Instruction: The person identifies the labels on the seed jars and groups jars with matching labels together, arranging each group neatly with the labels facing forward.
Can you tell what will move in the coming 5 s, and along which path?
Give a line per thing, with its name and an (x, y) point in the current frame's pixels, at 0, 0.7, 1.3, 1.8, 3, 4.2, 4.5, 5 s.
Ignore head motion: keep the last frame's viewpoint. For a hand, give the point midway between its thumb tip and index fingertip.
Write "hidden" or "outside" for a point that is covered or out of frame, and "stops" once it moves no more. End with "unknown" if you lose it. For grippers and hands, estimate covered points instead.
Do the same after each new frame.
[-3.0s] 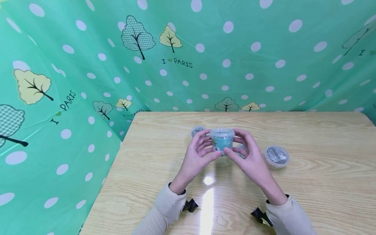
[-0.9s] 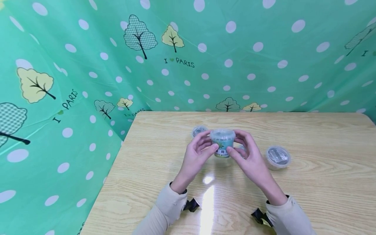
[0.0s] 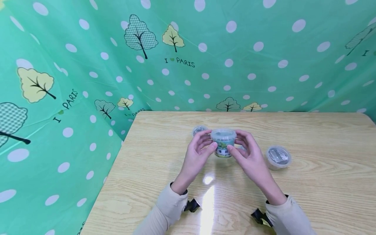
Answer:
clear seed jar with teal label: (223, 142) (223, 143) (223, 143) (223, 144) (199, 146) (198, 152) stops
left hand: (212, 138) (214, 139) (214, 140) (214, 141) (191, 148) (189, 154) (188, 155) (186, 154)
right hand: (230, 139) (229, 140) (229, 138) (228, 139) (202, 146) (200, 152) stops

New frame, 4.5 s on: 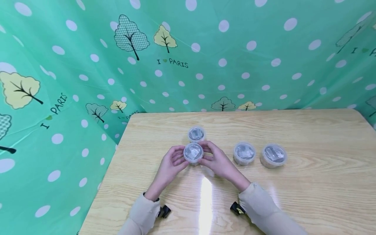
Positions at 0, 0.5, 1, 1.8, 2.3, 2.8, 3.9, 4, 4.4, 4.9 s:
left hand: (184, 156) (181, 156) (182, 151) (205, 151) (218, 150) (229, 149) (234, 153) (233, 153) (232, 153) (230, 152)
right hand: (196, 153) (197, 153) (206, 148) (235, 144) (249, 144) (249, 149) (241, 156) (240, 156) (238, 156) (237, 155)

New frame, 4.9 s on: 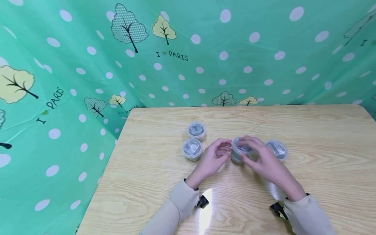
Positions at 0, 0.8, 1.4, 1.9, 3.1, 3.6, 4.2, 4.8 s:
clear seed jar with teal label: (241, 150) (239, 152) (234, 143) (232, 141) stops
left hand: (231, 148) (233, 147) (227, 138) (226, 136) (222, 139) stops
right hand: (237, 151) (237, 149) (236, 136) stops

